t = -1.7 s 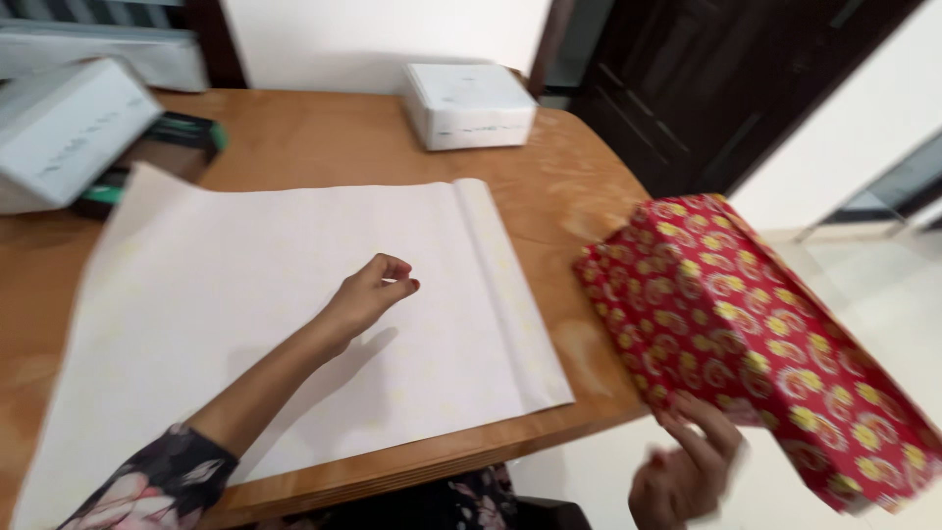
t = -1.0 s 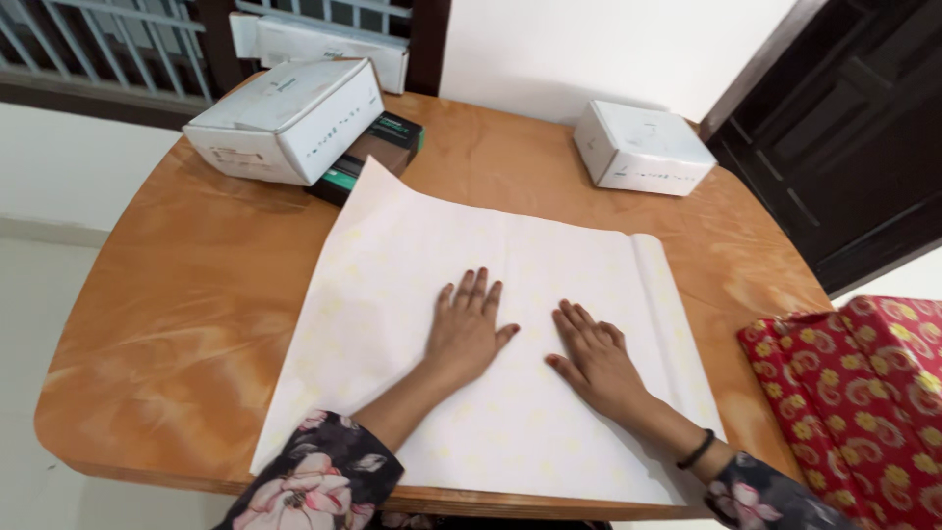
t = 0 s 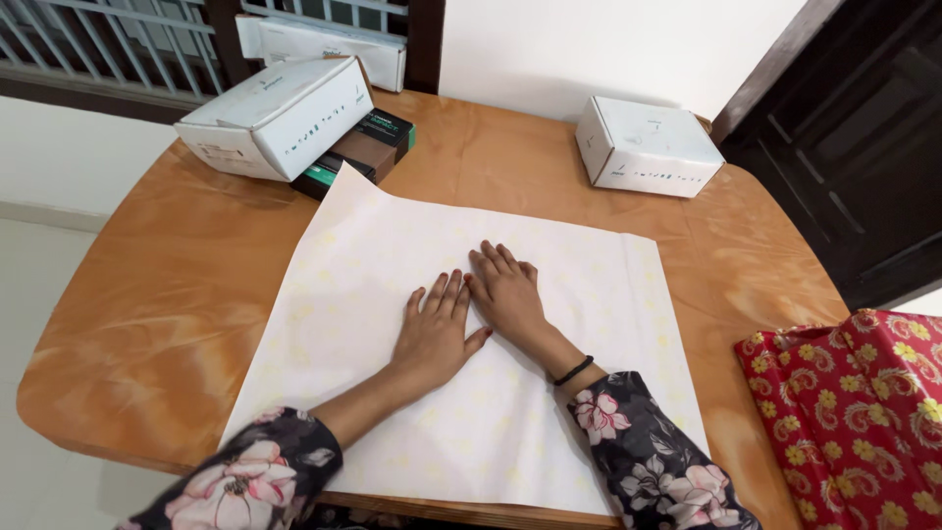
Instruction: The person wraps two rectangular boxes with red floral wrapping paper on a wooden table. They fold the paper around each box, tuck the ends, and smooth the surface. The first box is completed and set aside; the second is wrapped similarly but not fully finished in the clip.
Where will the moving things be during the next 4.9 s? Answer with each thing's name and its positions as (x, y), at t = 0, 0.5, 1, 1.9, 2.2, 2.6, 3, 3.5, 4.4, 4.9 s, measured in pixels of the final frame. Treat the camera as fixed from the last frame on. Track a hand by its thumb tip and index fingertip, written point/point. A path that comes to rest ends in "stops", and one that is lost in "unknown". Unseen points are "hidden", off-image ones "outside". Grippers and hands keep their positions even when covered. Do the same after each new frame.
stained white Jaquar cardboard box: (277, 118) (277, 118) (277, 118) (276, 114) (325, 96) (503, 152) (537, 224) (500, 283) (510, 262) (483, 342)
red floral wrapping sheet with white back: (471, 353) (477, 354) (471, 332) (460, 325) stops
left hand: (487, 331)/(463, 283) (471, 258)/(461, 260) (354, 157)/(326, 142) (250, 166)/(216, 151) (244, 155)/(224, 132) (389, 166)/(391, 128) (401, 172)/(427, 178) (412, 179)/(422, 197) (402, 164)/(414, 183) (449, 216)/(442, 221)
right hand: (470, 279)/(474, 254) (469, 282)/(476, 254) (466, 286)/(472, 249) (468, 286)/(473, 252) (469, 286)/(475, 255) (623, 194)/(572, 177) (666, 199)/(616, 185) (592, 203)/(572, 205) (616, 196)/(610, 229) (551, 300)/(547, 282)

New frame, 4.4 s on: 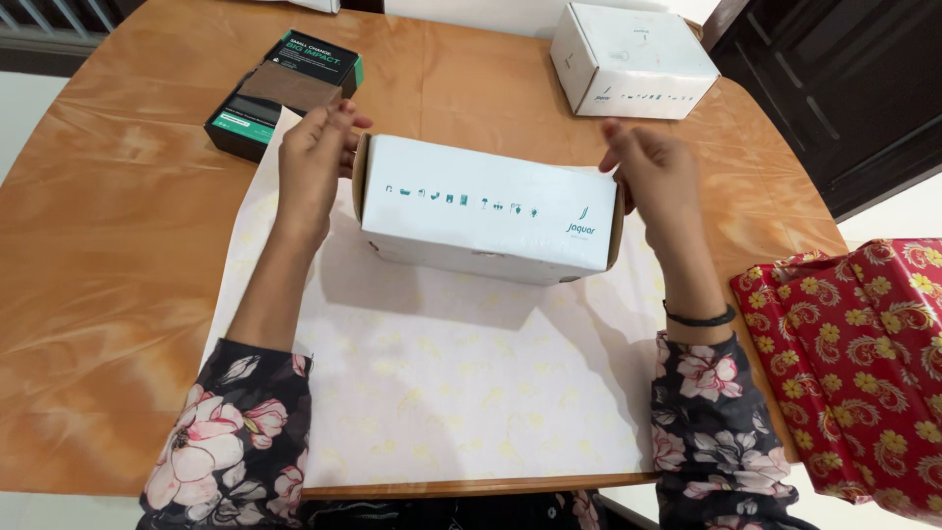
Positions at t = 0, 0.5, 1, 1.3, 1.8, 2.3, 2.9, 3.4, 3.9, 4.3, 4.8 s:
stained white Jaquar cardboard box: (489, 209) (468, 300) (457, 325) (460, 339) (460, 339) (486, 351) (493, 348) (486, 342) (470, 325) (501, 312) (498, 328)
left hand: (344, 104)/(365, 127) (413, 165)/(406, 171) (417, 170)/(418, 177) (392, 147)/(398, 161) (403, 194)/(398, 224) (412, 238)/(440, 213) (418, 240)/(439, 226) (425, 225)/(441, 205) (417, 203)/(420, 203) (423, 198)/(419, 202) (300, 146)/(290, 131)
right hand: (613, 126)/(606, 167) (543, 260)/(536, 236) (515, 255)/(512, 234) (531, 267)/(539, 279) (479, 254)/(462, 186) (470, 255)/(457, 225) (469, 247)/(462, 224) (481, 240)/(477, 218) (524, 217)/(521, 214) (532, 199)/(530, 197) (499, 246)/(500, 231)

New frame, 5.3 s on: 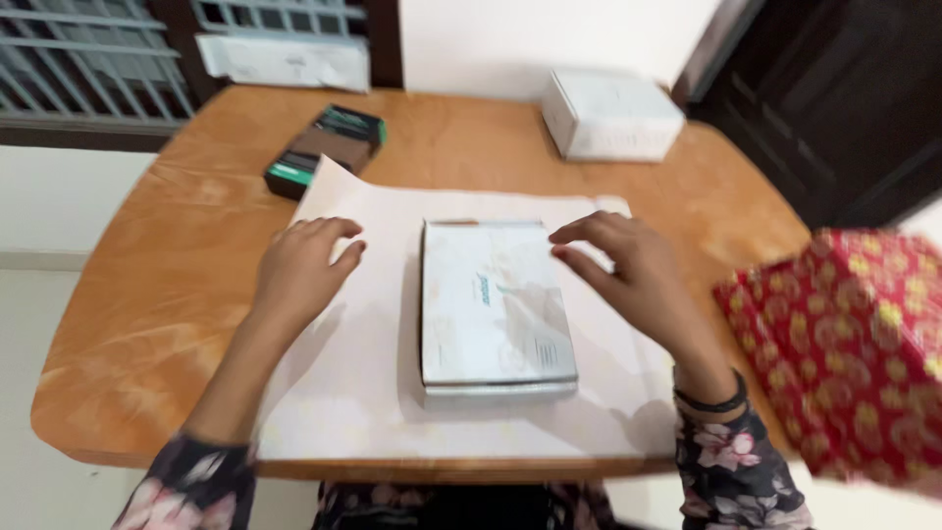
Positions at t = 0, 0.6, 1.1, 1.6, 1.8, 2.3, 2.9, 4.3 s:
red floral wrapping sheet with white back: (456, 324) (445, 321) (440, 326) (443, 324) (439, 323) (437, 321) (433, 314) (487, 315)
left hand: (357, 251)/(352, 238) (351, 426)/(340, 385) (347, 391)/(297, 369) (343, 396)/(301, 375) (342, 398)/(299, 376) (343, 397)/(301, 372) (340, 402)/(304, 384) (720, 469)/(725, 414)
right hand: (553, 258)/(554, 246) (640, 378)/(668, 358) (647, 381)/(671, 352) (653, 389)/(661, 352) (659, 388)/(677, 359) (663, 392)/(666, 359) (660, 391)/(662, 367) (747, 464)/(777, 447)

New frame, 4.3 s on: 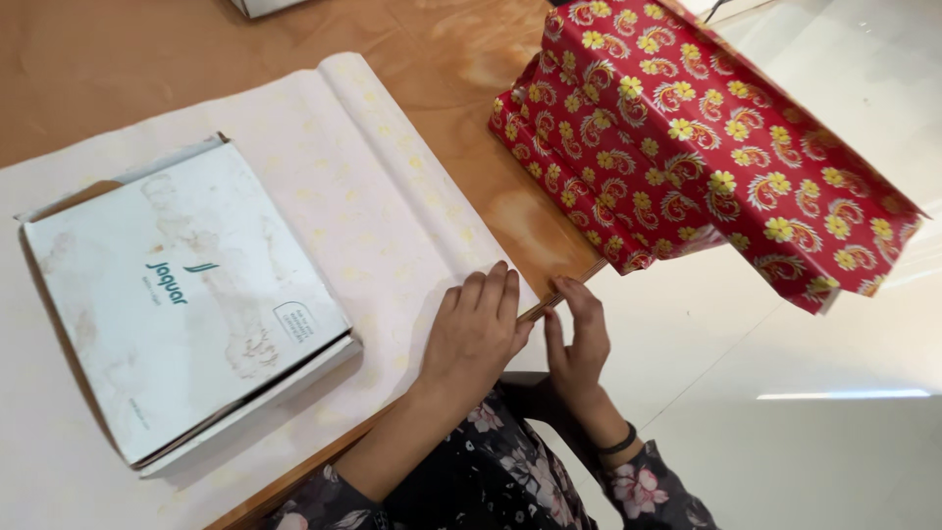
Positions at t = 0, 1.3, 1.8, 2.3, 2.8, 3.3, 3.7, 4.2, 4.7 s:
red floral wrapping sheet with white back: (250, 287) (262, 258) (260, 265) (257, 268) (256, 269) (253, 274) (186, 314) (77, 397) (123, 380)
left hand: (523, 326)/(508, 274) (481, 312)/(467, 315) (479, 315)/(469, 315) (477, 316)/(455, 292) (476, 316)/(458, 288) (474, 316)/(455, 286) (446, 320)/(431, 302) (387, 375)/(391, 361) (344, 414)/(350, 399)
right hand: (546, 305)/(560, 280) (501, 343)/(524, 304) (500, 343)/(522, 304) (480, 375)/(504, 322) (477, 379)/(501, 323) (477, 381)/(501, 323) (479, 375)/(511, 322) (453, 431)/(458, 395) (455, 354)/(460, 317)

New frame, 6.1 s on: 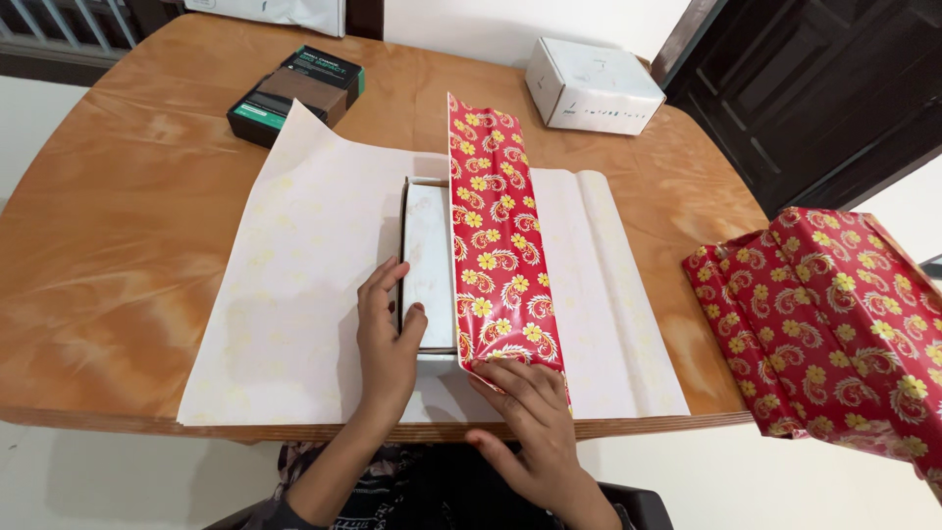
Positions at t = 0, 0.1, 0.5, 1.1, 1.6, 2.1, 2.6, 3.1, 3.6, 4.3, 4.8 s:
left hand: (418, 305)/(404, 263) (422, 304)/(404, 262) (489, 246)/(453, 216) (451, 233)/(424, 182) (446, 233)/(418, 180) (440, 228)/(413, 177) (454, 201)/(434, 204) (435, 202)/(421, 206) (454, 210)/(444, 208) (450, 207)/(441, 209) (351, 176)/(342, 162)
right hand: (465, 435)/(474, 378) (469, 429)/(480, 391) (463, 444)/(471, 412) (503, 196)/(505, 167) (489, 223)/(496, 180) (491, 221)/(493, 204) (489, 226)/(489, 210) (493, 225)/(491, 214) (493, 226)/(491, 213) (483, 250)/(477, 216) (481, 254)/(469, 219)

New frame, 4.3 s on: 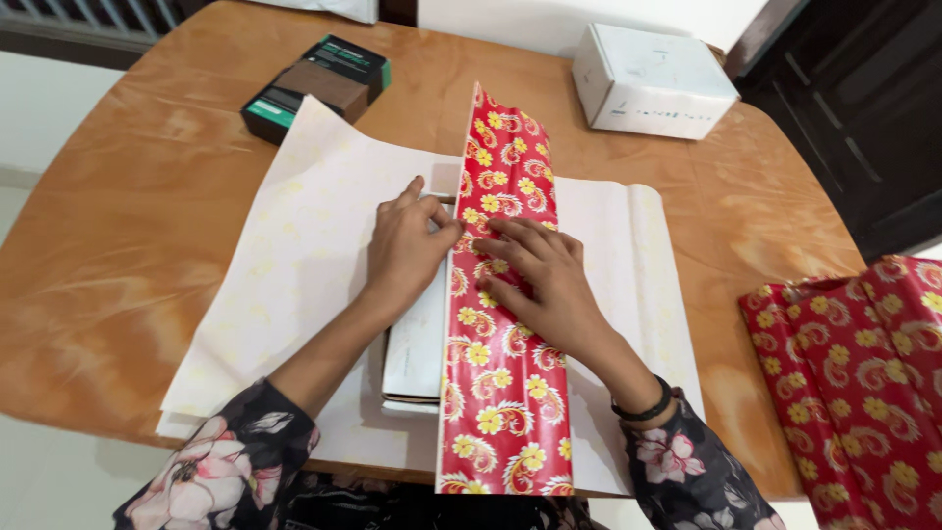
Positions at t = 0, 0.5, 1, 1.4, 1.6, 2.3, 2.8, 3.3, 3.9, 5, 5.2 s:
red floral wrapping sheet with white back: (471, 309) (464, 304) (458, 295) (456, 299) (455, 301) (456, 301) (455, 303) (455, 300) (465, 303) (472, 299) (470, 298)
left hand: (456, 229)/(447, 229) (352, 188)/(344, 172) (305, 182)/(277, 138) (297, 186)/(290, 145) (308, 201)/(303, 157) (264, 243)/(247, 238) (295, 257)/(260, 256) (323, 200)/(334, 206) (481, 227)/(466, 225) (488, 230)/(471, 237) (508, 239)/(471, 252)
right hand: (485, 286)/(481, 246) (483, 289)/(472, 248) (479, 291)/(469, 248) (479, 292)/(469, 249) (479, 291)/(469, 249) (478, 292)/(470, 251) (479, 292)/(471, 251) (471, 314)/(457, 266) (473, 313)/(480, 274) (535, 252)/(520, 227) (535, 255)/(526, 219)

